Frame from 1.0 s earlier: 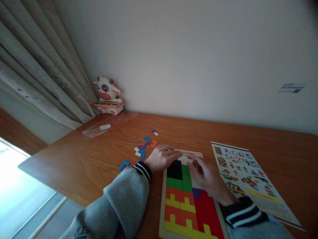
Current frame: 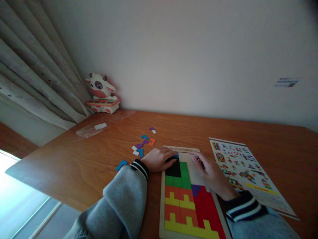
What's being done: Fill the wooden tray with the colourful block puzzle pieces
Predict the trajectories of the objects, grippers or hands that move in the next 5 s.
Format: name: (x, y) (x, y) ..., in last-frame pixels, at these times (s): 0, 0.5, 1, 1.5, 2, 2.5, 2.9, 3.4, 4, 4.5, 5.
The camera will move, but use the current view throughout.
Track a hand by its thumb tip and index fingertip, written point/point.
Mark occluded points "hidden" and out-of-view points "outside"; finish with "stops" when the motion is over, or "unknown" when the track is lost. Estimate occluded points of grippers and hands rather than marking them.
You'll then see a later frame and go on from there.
blue L-shaped puzzle piece: (122, 164) (122, 164) hidden hidden hidden hidden hidden hidden hidden (143, 156) (137, 149)
blue L-shaped puzzle piece: (145, 137) (145, 137) (145, 137) (145, 137) (145, 137) (148, 137) (150, 143) (152, 146) stops
orange U-shaped puzzle piece: (152, 142) (152, 142) (152, 142) (146, 149) (139, 158) (139, 167) stops
purple T-shaped puzzle piece: (152, 129) (152, 129) (152, 129) (152, 129) (152, 129) (148, 147) (150, 153) stops
purple T-shaped puzzle piece: (139, 146) (139, 146) (139, 146) (139, 146) (139, 146) (144, 147) hidden hidden hidden hidden (146, 154)
small white rectangular tile: (154, 131) (154, 131) (154, 131) (156, 140) (145, 154) (145, 154) (152, 158) (155, 159) stops
small white rectangular tile: (136, 153) (136, 153) (133, 154) (131, 155) (129, 156) hidden hidden hidden hidden hidden (142, 156)
left hand: (176, 161)/(178, 157) (168, 151)/(170, 149) (159, 145)/(156, 134) (162, 151)/(162, 141) (145, 179)/(137, 150) (153, 150)/(152, 137) (158, 164)/(153, 143) (152, 157)/(156, 149) (153, 158)/(157, 151) (152, 158)/(157, 150) (145, 148)/(149, 145)
right hand: (193, 159)/(188, 154) (195, 159)/(192, 154) (195, 161)/(193, 156) (195, 160)/(194, 156) (194, 161)/(191, 155) (192, 161)/(191, 156) (192, 159)/(191, 155) (192, 159)/(190, 155) (200, 152)/(194, 153) (201, 152)/(195, 153) (202, 152)/(196, 152)

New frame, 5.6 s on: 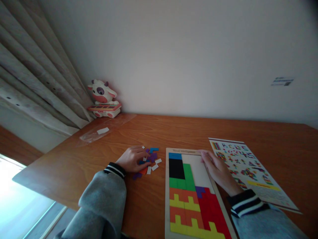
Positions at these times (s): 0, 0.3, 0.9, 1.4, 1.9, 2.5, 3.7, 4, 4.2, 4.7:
left hand: (149, 163)/(150, 158) (147, 165)/(149, 161) (146, 162)/(150, 160) (147, 161)/(151, 157) (143, 164)/(149, 159) (148, 165)/(149, 157) (145, 159)/(148, 155) (149, 169)/(152, 164) (149, 167)/(152, 162) (146, 165)/(152, 159)
right hand: (203, 153)/(198, 153) (203, 153)/(197, 152) (191, 162)/(180, 151) (199, 155)/(193, 147) (201, 154)/(199, 148) (200, 156)/(197, 150) stops

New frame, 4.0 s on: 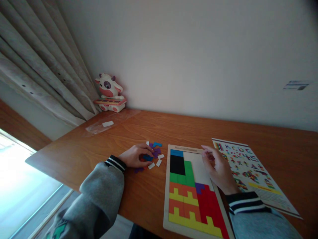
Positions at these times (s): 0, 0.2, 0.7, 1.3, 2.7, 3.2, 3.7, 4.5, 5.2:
blue L-shaped puzzle piece: (147, 157) (147, 156) (146, 154) (147, 154) (191, 157) (208, 161) (205, 166) (209, 180) (210, 182)
blue L-shaped puzzle piece: (149, 159) (148, 158) (148, 156) (147, 156) (180, 152) (174, 147) (172, 153) (176, 155) (179, 153)
left hand: (151, 163)/(154, 158) (151, 161)/(154, 157) (149, 159)/(154, 154) (151, 157)/(153, 151) (192, 161)/(188, 153) (170, 142)/(174, 143) (173, 151)/(173, 142) (177, 150)/(176, 144) (177, 146)/(174, 142)
right hand: (204, 155)/(202, 147) (203, 155)/(201, 147) (202, 155)/(201, 147) (203, 155)/(202, 147) (189, 162)/(185, 158) (204, 160)/(201, 154) (206, 163)/(204, 162) (208, 179)/(204, 179) (204, 171)/(204, 173)

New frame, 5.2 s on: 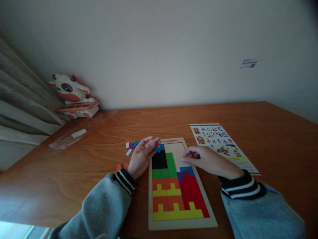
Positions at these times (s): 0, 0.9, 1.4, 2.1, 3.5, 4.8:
blue L-shaped puzzle piece: (157, 149) (171, 156) (178, 164) (182, 168) stops
blue L-shaped puzzle piece: (137, 143) (137, 143) (137, 143) (137, 143) (161, 156) (169, 143)
left hand: (154, 142)/(152, 138) (170, 157)/(168, 154) (173, 171)/(182, 166) (179, 183)/(185, 173) (162, 162)/(162, 150) (162, 162)/(165, 157)
right hand: (183, 160)/(184, 161) (172, 151)/(170, 153) (180, 161)/(181, 162) (179, 161)/(182, 164) (168, 158)/(167, 159) (169, 144)/(169, 143)

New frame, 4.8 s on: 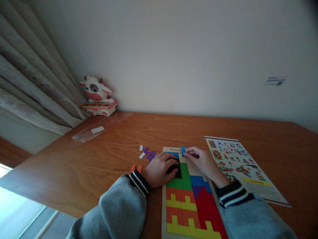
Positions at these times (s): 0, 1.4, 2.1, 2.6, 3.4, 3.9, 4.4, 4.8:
blue L-shaped puzzle piece: (183, 151) (182, 159) stops
orange U-shaped puzzle piece: (136, 169) (136, 169) (138, 167) (140, 165) (151, 157) (182, 162) (194, 162) (192, 165)
left hand: (177, 170)/(180, 166) (144, 164)/(147, 151) (136, 174)/(141, 163) (141, 169)/(143, 160) (156, 160)/(156, 158) (175, 167)/(176, 160) (177, 179)/(180, 179) (177, 180)/(180, 178)
right hand: (184, 153)/(183, 152) (194, 147)/(194, 148) (194, 147)/(194, 148) (193, 147)/(193, 148) (189, 150)/(188, 150) (182, 162)/(179, 157) (193, 161)/(191, 154) (189, 164)/(186, 161)

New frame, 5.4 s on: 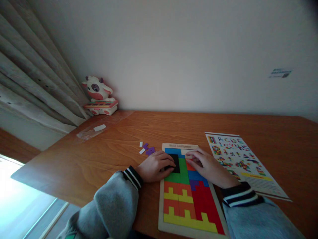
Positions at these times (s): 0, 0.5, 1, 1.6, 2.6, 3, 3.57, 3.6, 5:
purple T-shaped puzzle piece: (151, 151) (151, 151) (153, 152) (175, 163) (201, 166) (200, 170) (200, 170) (200, 170) hidden
purple T-shaped puzzle piece: (146, 146) (146, 146) (146, 146) (146, 146) (146, 146) (146, 146) (146, 146) (146, 146) (178, 163)
left hand: (173, 170)/(177, 168) (155, 151)/(154, 150) (158, 154)/(158, 150) (175, 172)/(174, 160) (177, 178)/(180, 169) (177, 178)/(180, 170) (149, 152)/(152, 147) (149, 152)/(152, 148) (180, 169)/(181, 162)
right hand: (189, 160)/(185, 157) (200, 147)/(197, 141) (200, 145)/(199, 141) (178, 165)/(176, 163) (199, 163)/(197, 165) (199, 166)/(200, 169) (204, 155)/(200, 155) (204, 155)/(200, 155) (181, 165)/(179, 163)

